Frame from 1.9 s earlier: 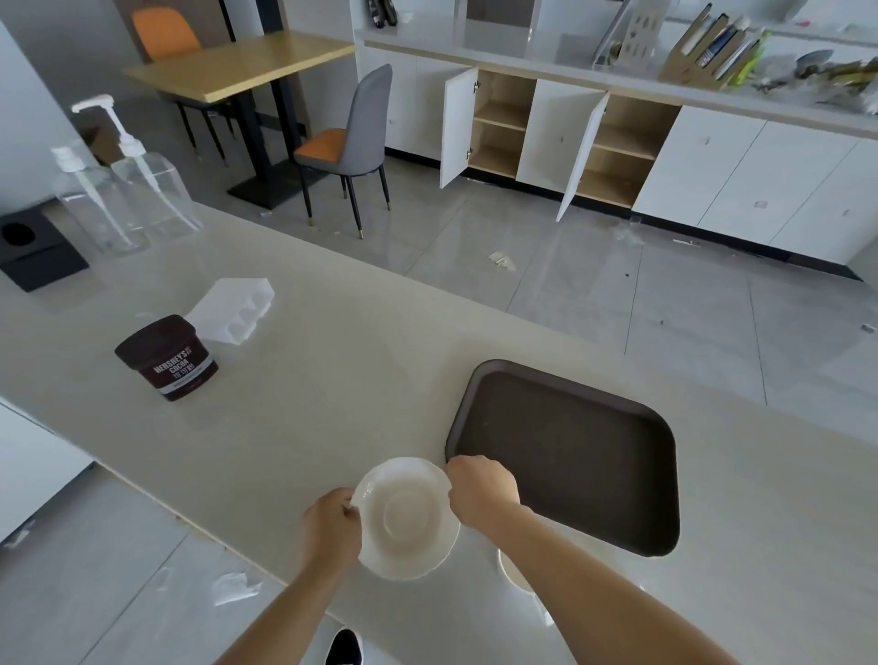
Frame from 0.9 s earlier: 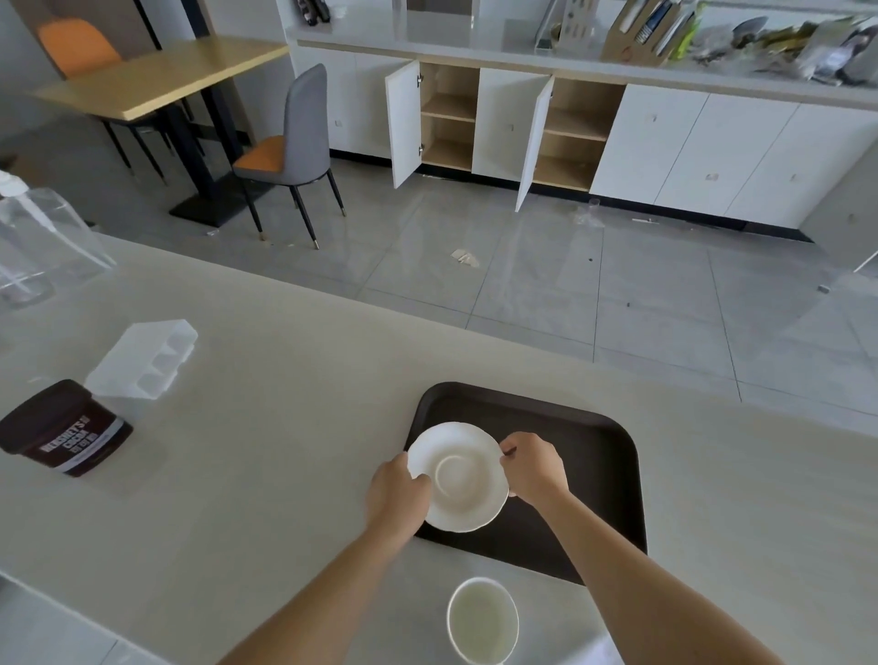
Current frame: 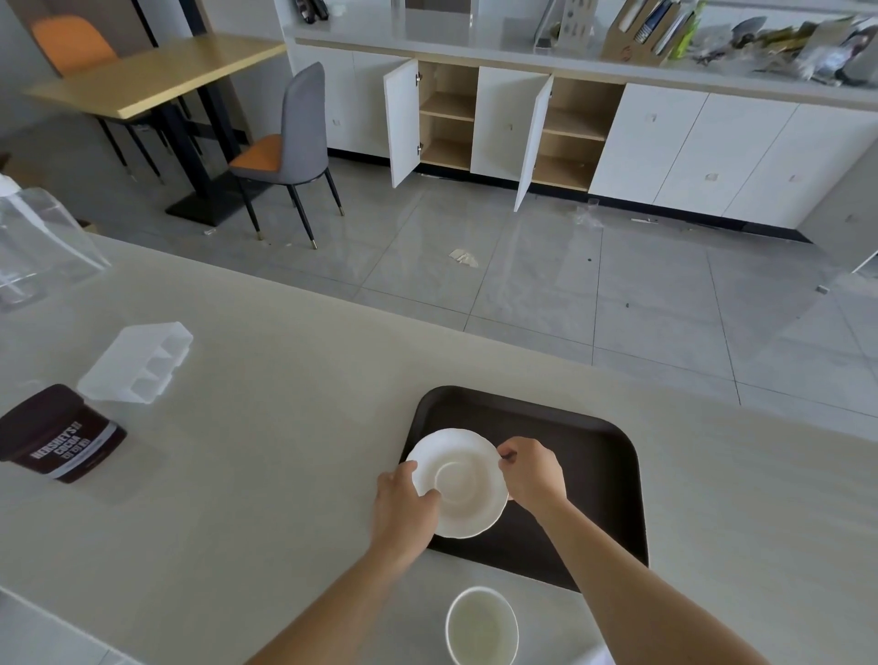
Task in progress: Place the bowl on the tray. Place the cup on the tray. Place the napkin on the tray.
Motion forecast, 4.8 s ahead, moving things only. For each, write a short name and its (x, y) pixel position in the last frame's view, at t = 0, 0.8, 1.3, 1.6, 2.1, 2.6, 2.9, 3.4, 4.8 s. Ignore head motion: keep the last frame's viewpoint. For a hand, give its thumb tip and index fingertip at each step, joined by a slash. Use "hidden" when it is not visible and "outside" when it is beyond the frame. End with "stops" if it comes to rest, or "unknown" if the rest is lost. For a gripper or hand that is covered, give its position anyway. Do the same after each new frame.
white cup with handle: (481, 629) (481, 629) (485, 623) (486, 616) (544, 514) stops
folded white napkin: (598, 658) (598, 658) (598, 658) (598, 658) (598, 658) (598, 658) (598, 658) (598, 658) (659, 570)
left hand: (429, 489)/(414, 457) (368, 549)/(360, 508) stops
right hand: (512, 461)/(494, 462) (544, 584)/(535, 592) outside/(512, 654) (517, 643)/(519, 646) (581, 532)/(578, 532) (581, 517)/(571, 511) (604, 542)/(602, 516) outside/(647, 647) (687, 539)/(701, 541)

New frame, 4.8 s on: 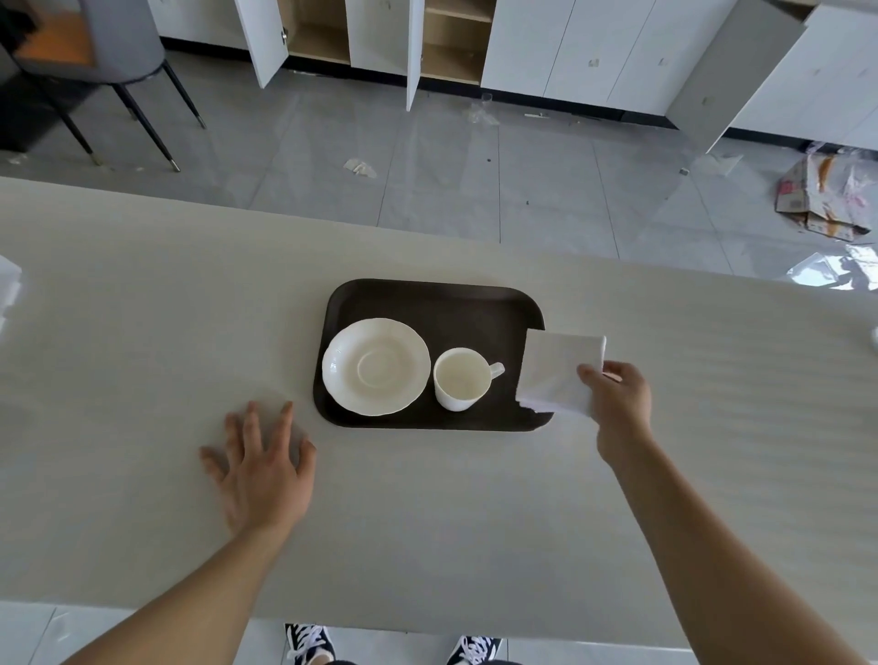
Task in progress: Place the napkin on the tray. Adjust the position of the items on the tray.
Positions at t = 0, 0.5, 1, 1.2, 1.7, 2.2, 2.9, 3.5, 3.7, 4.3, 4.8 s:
shallow white bowl: (376, 366) (376, 366) (376, 366) (376, 366) (376, 366) (376, 366) (380, 359) (380, 326) (378, 324) (377, 319) (375, 318)
folded white napkin: (560, 372) (542, 367) (502, 370) stops
right hand: (584, 366)/(594, 365) (553, 390)/(584, 375) (538, 382)/(545, 367) (522, 365)/(525, 351) (447, 322)/(450, 322) (411, 326)/(421, 332) (419, 330)/(417, 332) (427, 317)/(427, 314) (425, 319)/(427, 317) stops

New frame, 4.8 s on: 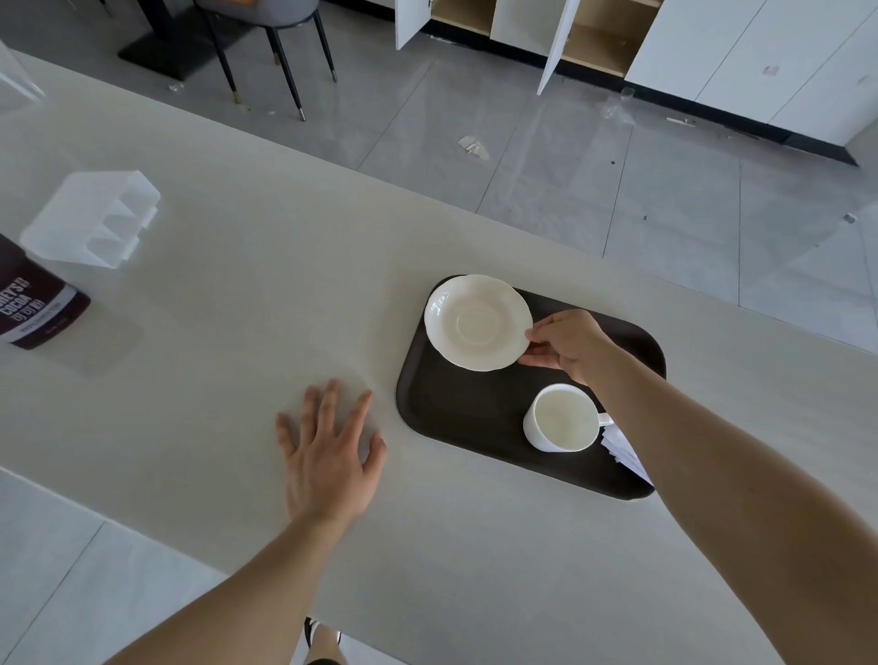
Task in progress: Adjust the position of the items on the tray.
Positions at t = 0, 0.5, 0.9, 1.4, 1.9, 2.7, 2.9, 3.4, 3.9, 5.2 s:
white cup with handle: (562, 418) (562, 418) (562, 418) (562, 418) (561, 417) (573, 361) (579, 358) (577, 342) stops
right hand: (527, 340)/(527, 337) (525, 340)/(526, 336) (525, 338)/(525, 336) (646, 388)/(608, 375) (606, 415)/(600, 431) (594, 390)/(598, 407) (588, 388)/(595, 408) (573, 366)/(573, 387) (560, 364)/(564, 387) (550, 364)/(563, 381)

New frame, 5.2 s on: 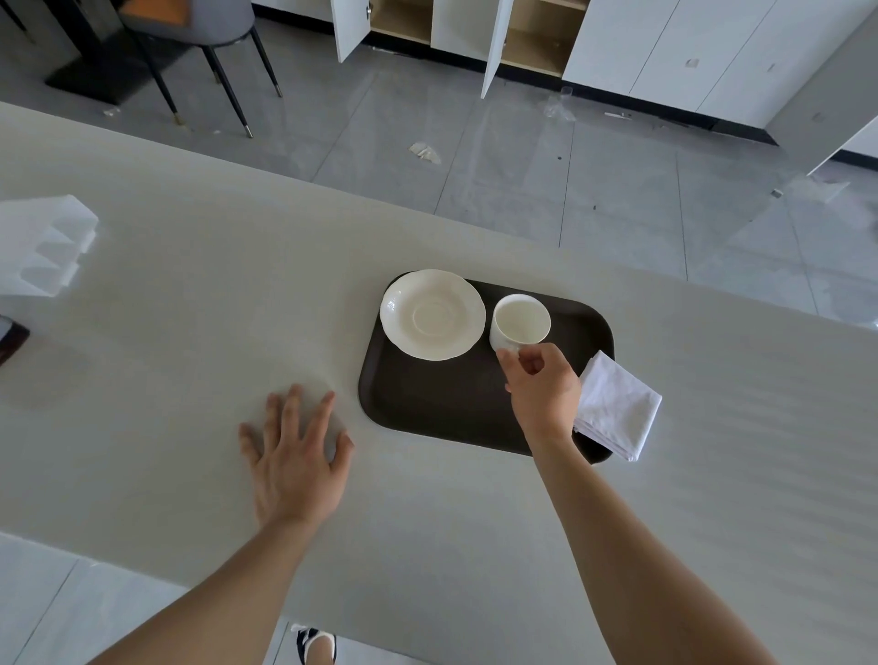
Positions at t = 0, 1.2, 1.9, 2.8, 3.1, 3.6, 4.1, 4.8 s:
folded white napkin: (615, 406) (615, 406) (658, 420) (653, 399) (684, 399) (707, 374) (698, 366) (700, 337)
left hand: (339, 438)/(324, 398) (339, 437)/(325, 398) (342, 439)/(326, 400) (345, 432)/(333, 403) (536, 437)/(536, 403) (565, 412)/(562, 394) (573, 424)/(555, 381) (580, 420)/(556, 374)
right hand: (502, 346)/(516, 361) (582, 374)/(580, 385) (636, 421)/(647, 449) (612, 394)/(614, 393) (611, 392)/(614, 397) (605, 405)/(611, 397) (598, 426)/(600, 395) (603, 409)/(601, 386)

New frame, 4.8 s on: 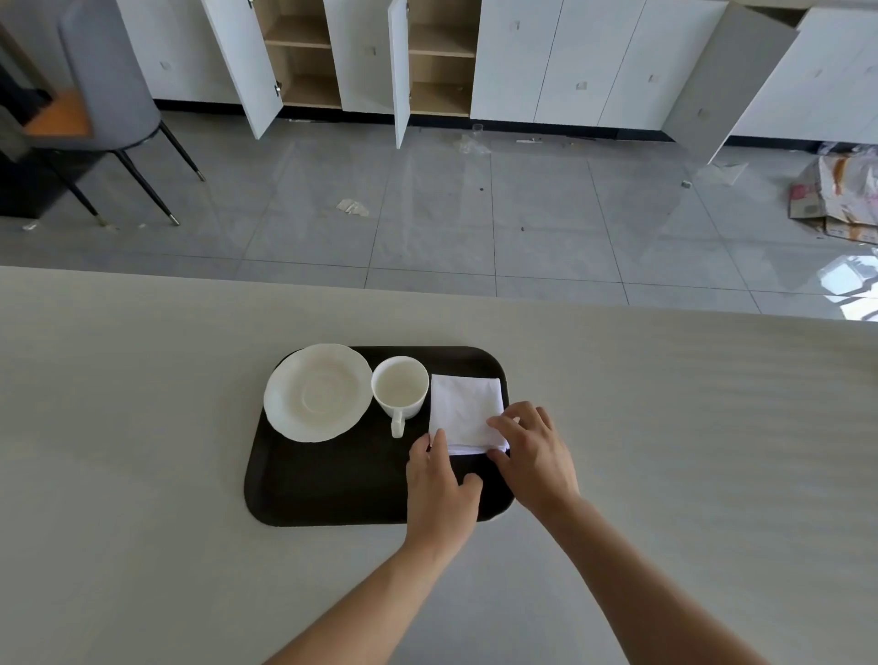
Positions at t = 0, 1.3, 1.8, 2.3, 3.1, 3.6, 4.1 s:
folded white napkin: (466, 413) (461, 396) stops
right hand: (500, 453)/(494, 430) (502, 429)/(490, 413) (503, 427)/(492, 415) (496, 432)/(491, 414) (432, 411)/(425, 367) (470, 404)/(467, 371) (473, 407)/(475, 380)

